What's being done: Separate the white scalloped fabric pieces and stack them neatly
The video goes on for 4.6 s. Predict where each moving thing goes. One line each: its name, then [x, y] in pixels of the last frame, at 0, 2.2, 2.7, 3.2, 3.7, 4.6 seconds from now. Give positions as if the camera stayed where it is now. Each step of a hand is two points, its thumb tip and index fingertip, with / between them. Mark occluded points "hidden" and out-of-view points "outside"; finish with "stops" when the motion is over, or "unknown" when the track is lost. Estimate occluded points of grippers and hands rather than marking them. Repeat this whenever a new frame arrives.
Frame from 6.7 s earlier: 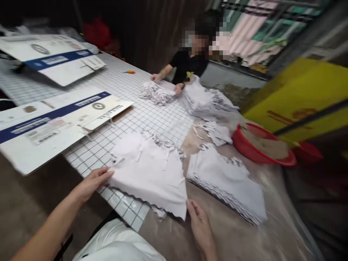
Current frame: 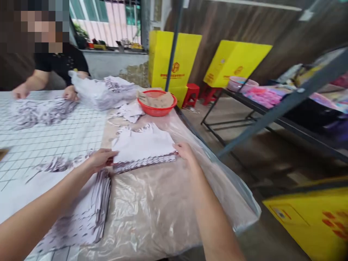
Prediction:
white scalloped fabric piece: [52, 194] [48, 204] [50, 209] [46, 217] [77, 133] [140, 127]
right hand: [169, 142]/[171, 146] [98, 204]/[111, 201] [99, 209]/[111, 197] [99, 206]/[102, 207] [140, 115]/[140, 118] [165, 120]/[166, 121]

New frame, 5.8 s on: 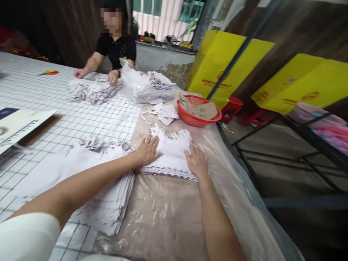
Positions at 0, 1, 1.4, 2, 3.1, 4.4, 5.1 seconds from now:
white scalloped fabric piece: [76, 174] [85, 173] [84, 171] [84, 173] [80, 208] [93, 188] [91, 184]
left hand: [163, 152]/[160, 140] [33, 174]/[32, 174] [33, 173]/[29, 172] [36, 173]/[23, 180] unknown
right hand: [187, 150]/[189, 143] [113, 188]/[120, 193] [119, 183]/[119, 189] [122, 185]/[127, 192] [149, 203]/[153, 205] [67, 178]/[74, 175] [55, 184]/[58, 181]

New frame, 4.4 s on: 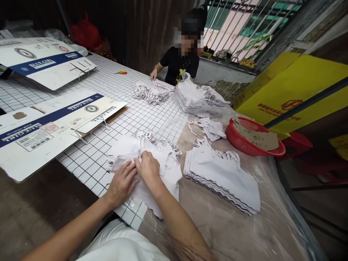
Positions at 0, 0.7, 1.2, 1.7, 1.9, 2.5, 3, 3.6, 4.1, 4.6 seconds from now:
white scalloped fabric piece: [150, 174] [148, 170] [143, 173] [145, 176] [146, 175] [147, 177] [143, 175] [144, 175] [144, 169] [144, 172]
left hand: [135, 177]/[139, 169] [136, 176]/[139, 170] [134, 176]/[138, 167] [135, 176]/[139, 168] [135, 175]/[139, 168] [135, 174]/[139, 168] [135, 175]/[139, 167] [135, 175]/[139, 166] [137, 177]/[142, 166] [165, 194]/[174, 185]
right hand: [138, 158]/[140, 158] [130, 160]/[131, 158] [137, 158]/[132, 158] [139, 133]/[138, 139] [140, 130]/[139, 134] [154, 141]/[155, 140] [149, 140]/[152, 148] [139, 133]/[144, 138] [173, 131]/[176, 135] [171, 153]/[170, 152]

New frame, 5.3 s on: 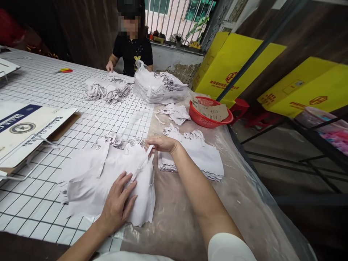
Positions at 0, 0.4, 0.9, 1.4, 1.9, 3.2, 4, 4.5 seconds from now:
white scalloped fabric piece: [111, 185] [113, 184] [111, 187] [112, 190] [109, 206] [191, 142] [199, 136] [193, 153]
left hand: [131, 193]/[137, 182] [135, 194]/[141, 181] [71, 197]/[62, 190] [73, 209]/[71, 208] [62, 231]/[52, 229] [145, 109]/[134, 112] [175, 129]/[168, 125] [173, 161]/[163, 155]
right hand: [143, 141]/[150, 149] [136, 143]/[142, 148] [154, 193]/[156, 192] [146, 213]/[147, 209] [150, 223]/[155, 224] [237, 136]/[238, 139] [223, 138]/[224, 140] [215, 163]/[222, 166]

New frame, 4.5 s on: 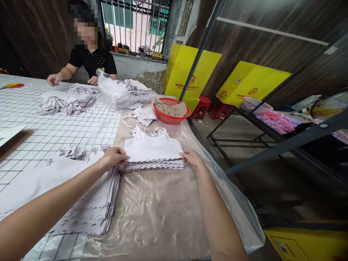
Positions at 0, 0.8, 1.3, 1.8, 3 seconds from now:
white scalloped fabric piece: [60, 185] [60, 185] [63, 181] [66, 182] [67, 194]
left hand: [133, 158]/[124, 155] [150, 149]/[148, 138] outside [2, 200]/outside [4, 233]/[12, 229]
right hand: [176, 152]/[181, 154] [164, 142]/[168, 137] [98, 185]/[106, 186] [104, 177]/[108, 177] [113, 188]/[121, 191]

